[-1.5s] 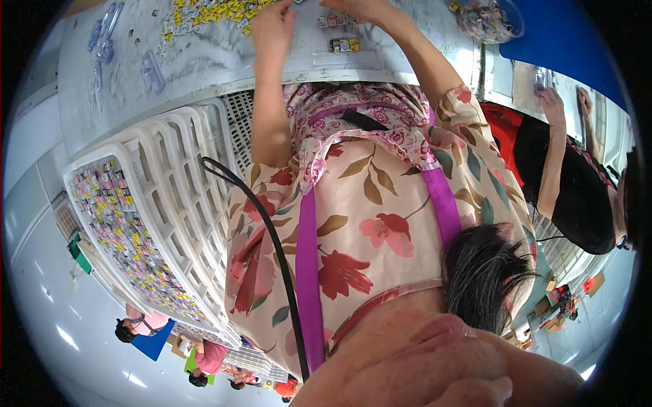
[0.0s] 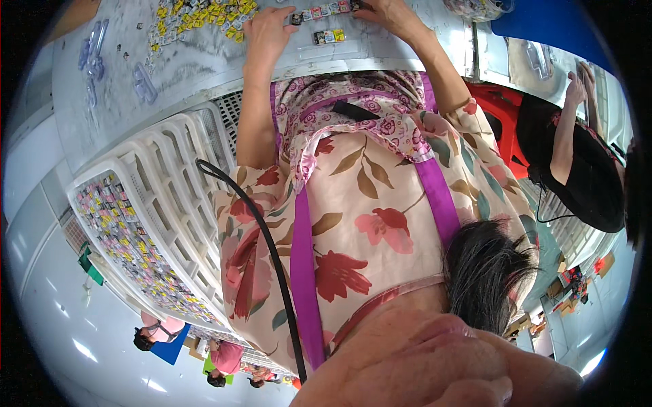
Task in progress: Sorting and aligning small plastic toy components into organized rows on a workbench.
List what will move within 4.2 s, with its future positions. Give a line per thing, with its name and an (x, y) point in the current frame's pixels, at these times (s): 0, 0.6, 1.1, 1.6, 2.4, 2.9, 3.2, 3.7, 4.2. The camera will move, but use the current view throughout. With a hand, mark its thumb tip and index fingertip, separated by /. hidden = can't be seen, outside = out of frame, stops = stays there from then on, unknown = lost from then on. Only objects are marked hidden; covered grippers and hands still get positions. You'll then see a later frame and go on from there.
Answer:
row of small grey, pink and black toy pieces: (322, 12) (321, 11) (317, 14) (325, 52) (324, 46) (338, 46) (340, 44) (335, 46) (320, 45)
left hand: (290, 24)/(288, 8) (299, 21)/(297, 8) (301, 25)/(297, 12) (306, 62)/(306, 49) (304, 52)/(301, 44) (330, 62)/(328, 45) (339, 72)/(339, 45) (328, 72)/(320, 43) (315, 60)/(303, 26)
right hand: (356, 13)/outside (341, 14)/(339, 5) (347, 19)/(343, 9) (347, 56)/(342, 42) (350, 56)/(344, 41) (360, 59)/(357, 39) (357, 61)/(356, 41) (354, 59)/(348, 30) (339, 55)/(336, 24)

